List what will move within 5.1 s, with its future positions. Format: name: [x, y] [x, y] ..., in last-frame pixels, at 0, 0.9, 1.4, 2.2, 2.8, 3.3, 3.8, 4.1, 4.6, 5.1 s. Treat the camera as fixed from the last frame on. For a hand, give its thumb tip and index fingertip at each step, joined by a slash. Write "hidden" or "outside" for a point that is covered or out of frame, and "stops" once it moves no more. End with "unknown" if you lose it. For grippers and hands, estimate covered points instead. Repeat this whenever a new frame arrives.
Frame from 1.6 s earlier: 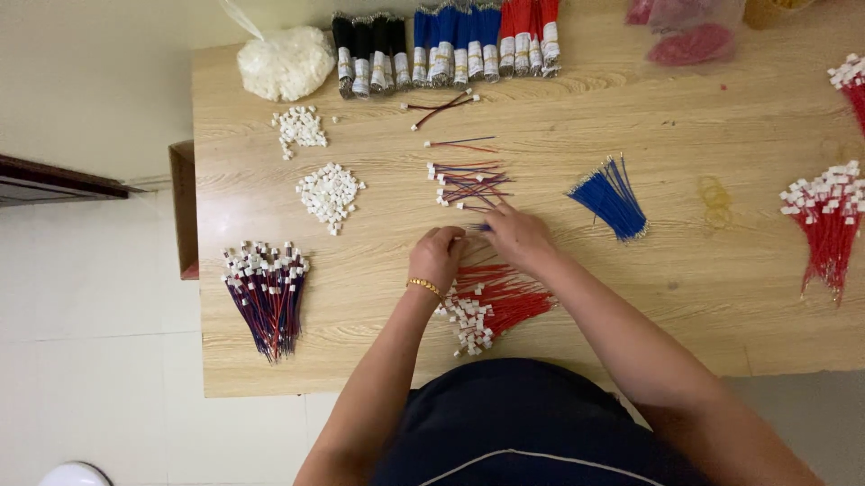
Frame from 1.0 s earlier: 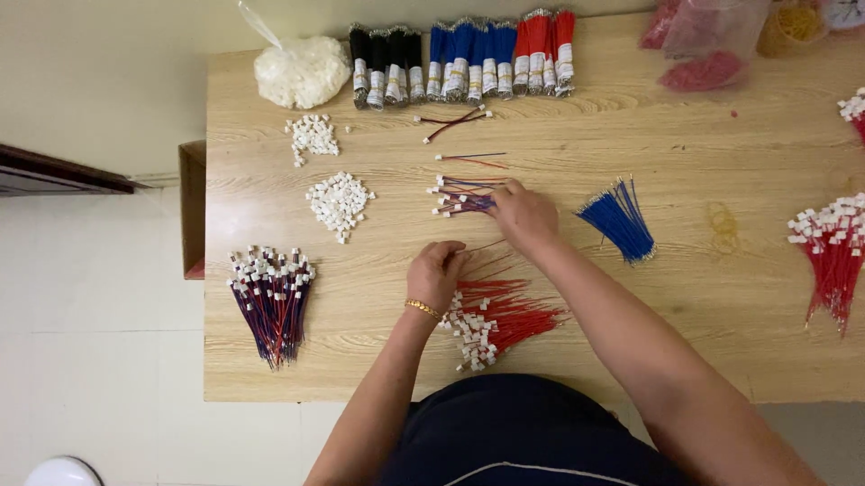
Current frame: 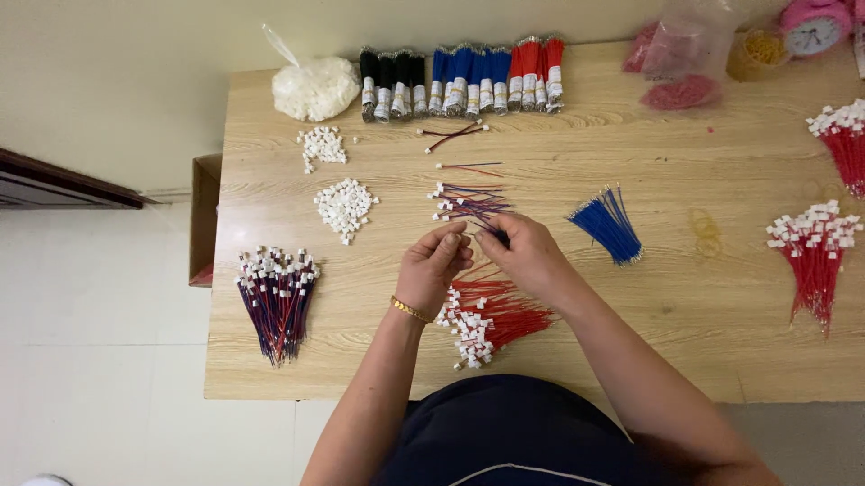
red wire with white connector: hidden hidden hidden [468, 268] [459, 261] [465, 239] [465, 233] stops
left hand: [454, 236]/[462, 227] [450, 238]/[458, 228] [459, 235]/[464, 227] [447, 286]/[441, 273] [450, 260]/[450, 251] [451, 241]/[453, 230] [452, 240]/[453, 227] [456, 240]/[455, 227] stops
right hand: [476, 239]/[482, 241] [475, 243]/[483, 239] [474, 239]/[485, 240] [486, 231]/[489, 222] [476, 245]/[476, 240] [470, 248]/[475, 243] [470, 238]/[478, 234] [472, 237]/[481, 235] [473, 243]/[481, 240] [470, 240]/[479, 242]

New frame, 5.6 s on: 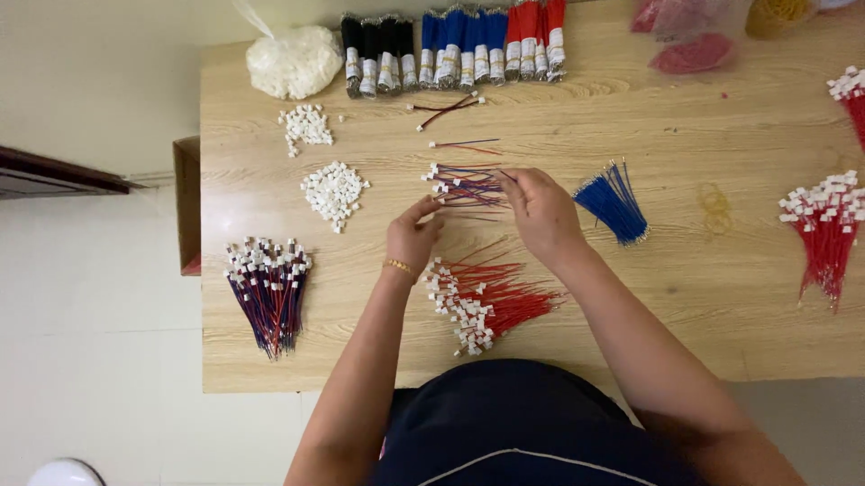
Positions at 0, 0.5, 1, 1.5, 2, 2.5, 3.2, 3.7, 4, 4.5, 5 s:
small bunch of blue wires: [507, 175] [485, 230] [486, 228] [474, 233] [467, 226] [466, 228] [468, 227] hidden hidden hidden hidden
red wire with white connector: hidden hidden [459, 261] [457, 260] [459, 231] [458, 227] [461, 229] [468, 220] [478, 210] [472, 201] hidden
left hand: [445, 220]/[443, 204] [444, 266]/[438, 260] [424, 273]/[430, 267] [424, 272]/[428, 268] [447, 235]/[452, 223] [444, 227]/[446, 216] [449, 230]/[450, 218] [459, 222]/[461, 212] [470, 213]/[471, 204] [448, 199]/[447, 188] [433, 233]/[430, 214]
right hand: [501, 182]/[497, 178] [480, 235]/[479, 229] [490, 233]/[487, 229] [480, 239]/[477, 237] [474, 225]/[476, 221] [471, 232]/[477, 229] [474, 232]/[481, 231] [476, 224]/[481, 221] [483, 215]/[486, 211] [608, 178]/[613, 174] [621, 173]/[624, 189]

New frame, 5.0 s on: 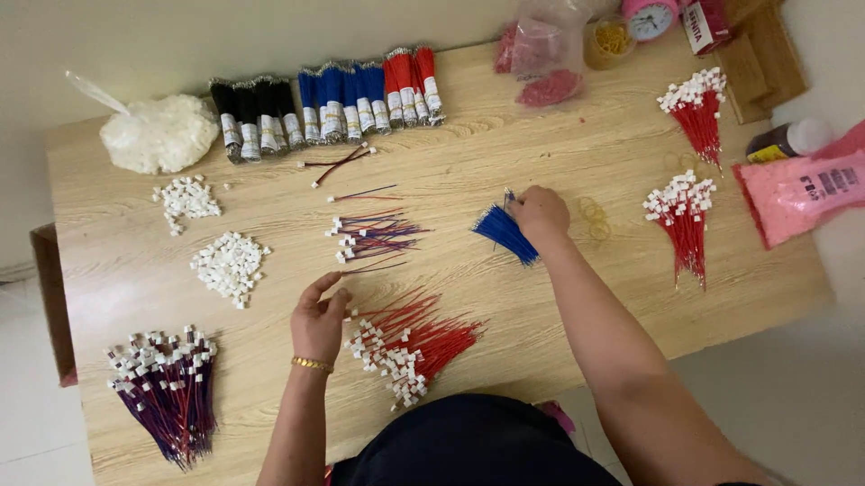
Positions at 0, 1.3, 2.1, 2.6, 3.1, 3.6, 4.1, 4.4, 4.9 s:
small bunch of blue wires: [512, 198] [549, 162] [414, 269] [398, 277] [383, 295] [394, 295] [378, 292] [373, 297] [379, 294]
red wire with white connector: hidden hidden [377, 317] [383, 306] [361, 307] [371, 306] [362, 302] stops
left hand: [345, 294]/[338, 274] [325, 308]/[321, 291] [348, 298]/[340, 289] [353, 316]/[347, 312] [352, 313]/[356, 299] [370, 302]/[371, 294] [355, 297]/[355, 282] stops
right hand: [512, 203]/[518, 217] [557, 170]/[555, 168] [418, 275]/[415, 275] [404, 280]/[400, 287] [385, 298]/[385, 301] [384, 306]/[385, 300] [374, 297]/[372, 288] [374, 304]/[373, 294] [372, 301]/[377, 293]

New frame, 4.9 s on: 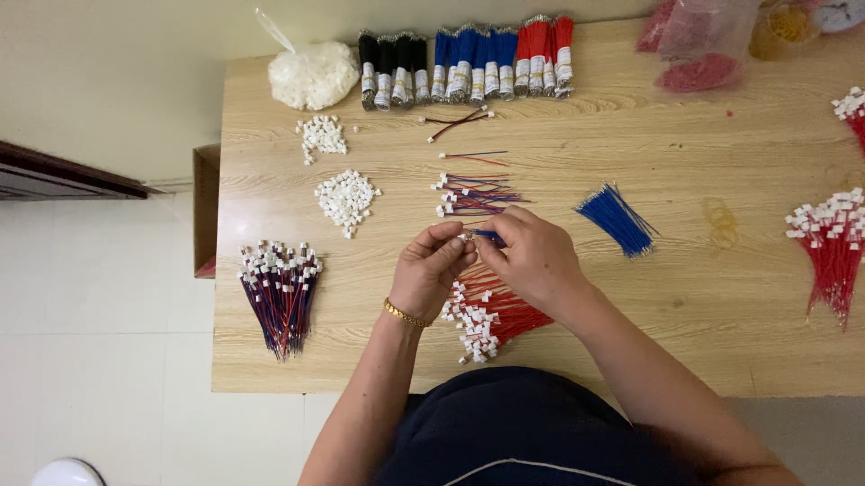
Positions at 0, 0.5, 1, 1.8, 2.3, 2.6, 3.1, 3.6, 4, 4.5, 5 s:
small bunch of blue wires: [487, 235] [485, 229] [545, 171] [501, 226] [498, 238] [503, 230] [504, 227] [499, 227] [500, 227] [494, 217] [534, 190]
red wire with white connector: [468, 238] [472, 234] [473, 212] hidden hidden hidden hidden hidden hidden hidden hidden
red wire with white connector: hidden hidden [473, 242] [468, 241] [479, 239] [480, 239] [477, 236] [474, 232] [475, 234] [476, 223] [472, 232]
left hand: [459, 244]/[459, 228] [467, 237]/[468, 227] [448, 221]/[448, 197] [448, 254]/[452, 249] [474, 240]/[473, 234] [475, 238]/[474, 234] [467, 238]/[470, 229] [463, 235]/[467, 222] [465, 238]/[468, 225] [470, 226]/[472, 215] [457, 269]/[456, 252]
right hand: [479, 239]/[484, 234] [479, 237]/[484, 231] [538, 174]/[536, 175] [499, 232]/[501, 240] [486, 245]/[487, 241] [489, 243]/[488, 241] [486, 234]/[489, 234] [481, 232]/[486, 230] [483, 234]/[487, 231] [481, 226]/[485, 225] [528, 197]/[522, 202]

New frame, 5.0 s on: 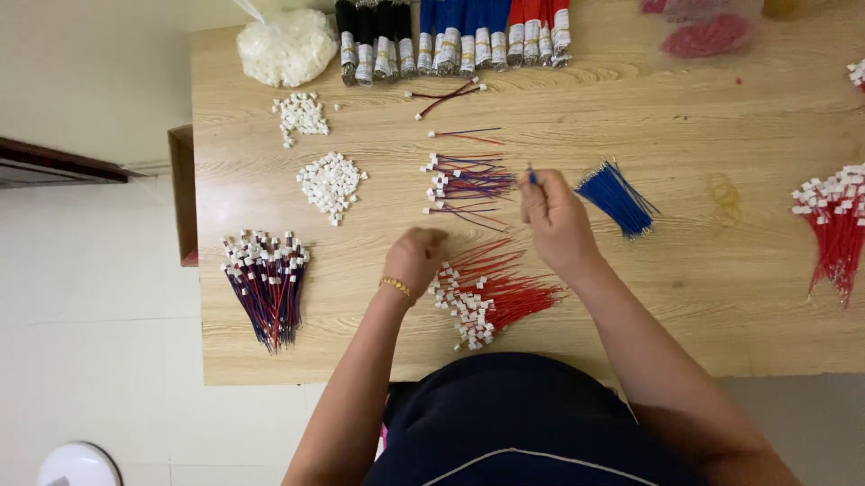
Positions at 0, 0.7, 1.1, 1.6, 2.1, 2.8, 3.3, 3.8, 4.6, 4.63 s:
small bunch of blue wires: [532, 177] [485, 225] [481, 231] [493, 222] [491, 227] [484, 209] [512, 200] [507, 225] [495, 229] [495, 229]
red wire with white connector: hidden [459, 242] [471, 240] [473, 235] [466, 232] [470, 223] [472, 225] hidden hidden hidden
red wire with white connector: hidden hidden hidden hidden hidden hidden [477, 258] [466, 245] [472, 234] [472, 234]
left hand: [452, 256]/[450, 239] [440, 248]/[445, 238] [468, 236]/[466, 227] [464, 230]/[466, 223] [455, 230]/[462, 219] [457, 224]/[462, 214] [456, 269]/[451, 259] [450, 260]/[450, 253] [462, 236]/[465, 225] [461, 236]/[465, 225]
right hand: [526, 184]/[519, 189] [490, 235]/[488, 232] [481, 238]/[478, 236] [480, 229]/[479, 227] [477, 234]/[480, 232] [484, 226]/[486, 223] [507, 212]/[506, 210] [487, 234]/[488, 230] stops

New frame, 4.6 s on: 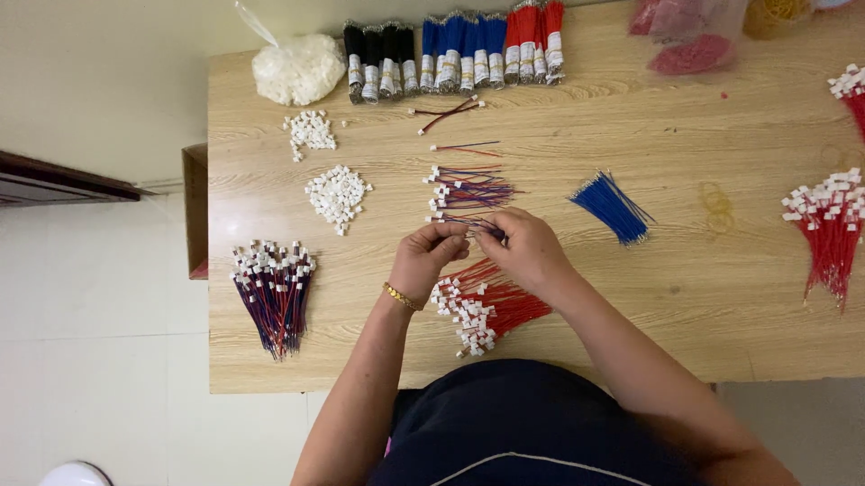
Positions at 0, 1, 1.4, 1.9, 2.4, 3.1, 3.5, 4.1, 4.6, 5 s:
small bunch of blue wires: [492, 231] [488, 229] [521, 189] [500, 228] [498, 228] [492, 229] [485, 227] [481, 226] [523, 179] [487, 234]
red wire with white connector: hidden hidden hidden [477, 267] [472, 248] [467, 234] [467, 231] [466, 226] [470, 224] hidden
left hand: [460, 239]/[463, 229] [467, 236]/[470, 226] [448, 239]/[450, 223] [462, 287]/[455, 281] [461, 251]/[459, 238] [454, 231]/[452, 223] [456, 230]/[452, 222] [460, 226]/[456, 219] [443, 240]/[437, 222] [428, 297]/[424, 288]
right hand: [479, 237]/[484, 234] [477, 236]/[486, 239] [515, 197]/[510, 196] [491, 235]/[488, 234] [484, 239]/[486, 238] [477, 237]/[485, 243] [476, 234]/[485, 237] [468, 230]/[475, 228] [516, 181]/[520, 180] [487, 238]/[486, 237]

